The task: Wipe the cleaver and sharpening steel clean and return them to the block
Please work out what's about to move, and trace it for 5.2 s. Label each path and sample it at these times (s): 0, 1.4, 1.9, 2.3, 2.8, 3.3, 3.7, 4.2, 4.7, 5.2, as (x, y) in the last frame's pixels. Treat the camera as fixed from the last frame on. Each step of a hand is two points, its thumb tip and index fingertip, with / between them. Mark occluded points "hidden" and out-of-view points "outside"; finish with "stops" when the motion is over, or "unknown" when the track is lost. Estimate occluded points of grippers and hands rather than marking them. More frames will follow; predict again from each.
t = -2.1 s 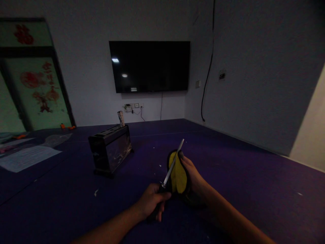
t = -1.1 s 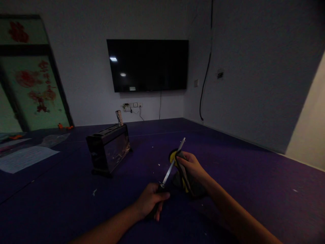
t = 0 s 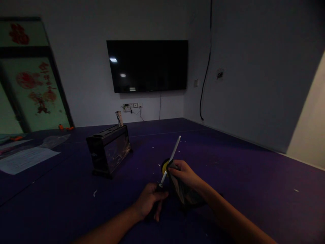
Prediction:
sharpening steel with black handle: (165, 176) (165, 170) (167, 177) (170, 178) (165, 177) (163, 176) (164, 170) (164, 168) (157, 168) (158, 169)
yellow and grey cloth: (182, 187) (178, 193) (185, 178) (190, 169) (183, 180) (177, 190) (176, 193) (176, 194) (177, 193) (170, 199)
left hand: (169, 193)/(164, 205) (167, 192)/(165, 202) (169, 197)/(162, 207) (172, 200)/(164, 208) (169, 197)/(162, 207) (165, 196)/(162, 204) (163, 195)/(162, 204) (163, 194)/(161, 205) (162, 187)/(161, 192) (161, 189)/(163, 189)
right hand: (167, 169)/(165, 170) (164, 177)/(162, 178) (175, 158)/(174, 161) (186, 148)/(185, 152) (173, 158)/(172, 163) (164, 169)/(163, 174) (162, 174)/(161, 178) (161, 177)/(159, 180) (164, 170)/(162, 177) (159, 180)/(154, 183)

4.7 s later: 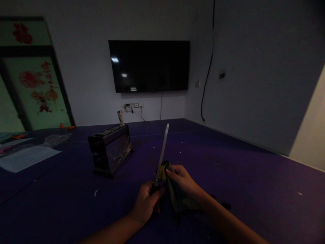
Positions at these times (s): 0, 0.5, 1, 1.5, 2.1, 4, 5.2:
sharpening steel with black handle: (159, 169) (160, 169) (157, 168) (154, 169) (151, 169) (158, 169) (159, 171)
yellow and grey cloth: (179, 194) (173, 200) (172, 200) (171, 200) (169, 201) (171, 203) (175, 204)
left hand: (164, 188)/(163, 193) (163, 190)/(165, 189) (161, 188)/(163, 183) (159, 183)/(161, 181) (158, 182)/(159, 182) (162, 188)/(165, 187) (162, 192)/(163, 192)
right hand: (166, 171)/(164, 178) (162, 180)/(156, 183) (161, 182)/(158, 187) (163, 181)/(160, 186) (165, 182)/(159, 183) (164, 186)/(161, 189) (162, 186)/(157, 187)

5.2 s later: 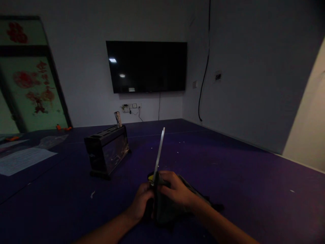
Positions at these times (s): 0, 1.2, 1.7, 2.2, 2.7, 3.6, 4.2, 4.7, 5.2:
left hand: (158, 192)/(159, 193) (155, 180)/(158, 179) (156, 184)/(155, 188) (156, 185)/(154, 196) (157, 186)/(155, 197) (157, 189)/(155, 199) (155, 185)/(153, 194) (158, 192)/(156, 202) (158, 188)/(156, 197)
right hand: (158, 186)/(153, 187) (160, 179)/(156, 183) (163, 184)/(157, 184) (163, 182)/(158, 184) (161, 182)/(156, 184) stops

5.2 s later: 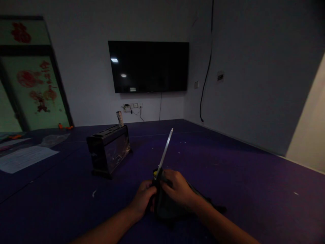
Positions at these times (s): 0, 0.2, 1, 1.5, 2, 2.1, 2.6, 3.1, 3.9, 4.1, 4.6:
left hand: (160, 188)/(158, 197) (160, 188)/(159, 195) (160, 188)/(159, 195) (158, 185)/(158, 192) (156, 182)/(157, 183) (156, 183)/(158, 185) (157, 184)/(158, 186) (157, 185)/(158, 187) (156, 185)/(158, 189) (155, 185)/(157, 189) (156, 187)/(157, 187)
right hand: (162, 183)/(158, 184) (163, 182)/(161, 185) (164, 181)/(163, 184) (165, 182)/(164, 185) stops

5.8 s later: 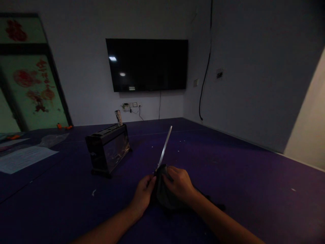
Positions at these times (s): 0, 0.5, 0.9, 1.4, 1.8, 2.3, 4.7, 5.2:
sharpening steel with black handle: (158, 167) (157, 166) (147, 163) (156, 165) (161, 166) (157, 165) (58, 113) (66, 118)
left hand: (157, 177)/(159, 182) (154, 177)/(158, 180) (146, 171)/(149, 181) (152, 175)/(154, 186) (153, 178)/(154, 191) (151, 176)/(152, 185) (26, 110)/(42, 110) (32, 114)/(52, 116)
right hand: (164, 174)/(165, 179) (162, 174)/(163, 175) (165, 177)/(162, 175) (164, 177)/(162, 179) (164, 181)/(160, 180) (165, 181)/(163, 183) (173, 178)/(173, 181) (173, 178)/(172, 181)

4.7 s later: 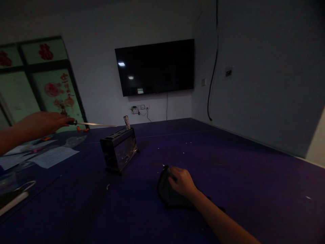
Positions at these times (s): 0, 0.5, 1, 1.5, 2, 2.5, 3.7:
sharpening steel with black handle: (81, 123) (86, 127) (91, 121) (112, 109) (120, 123) (120, 125) (116, 129)
left hand: (62, 124)/(71, 123) (66, 126)/(78, 126) (71, 114)/(83, 118) (110, 102)/(112, 105) (121, 123)/(122, 127) (122, 129)/(123, 133) (113, 137)/(96, 139)
right hand: (171, 177)/(171, 180) (172, 177)/(171, 179) (172, 177)/(172, 180) (173, 177)/(172, 179) (172, 177)/(172, 179) (172, 177)/(171, 179) (160, 176)/(165, 180)

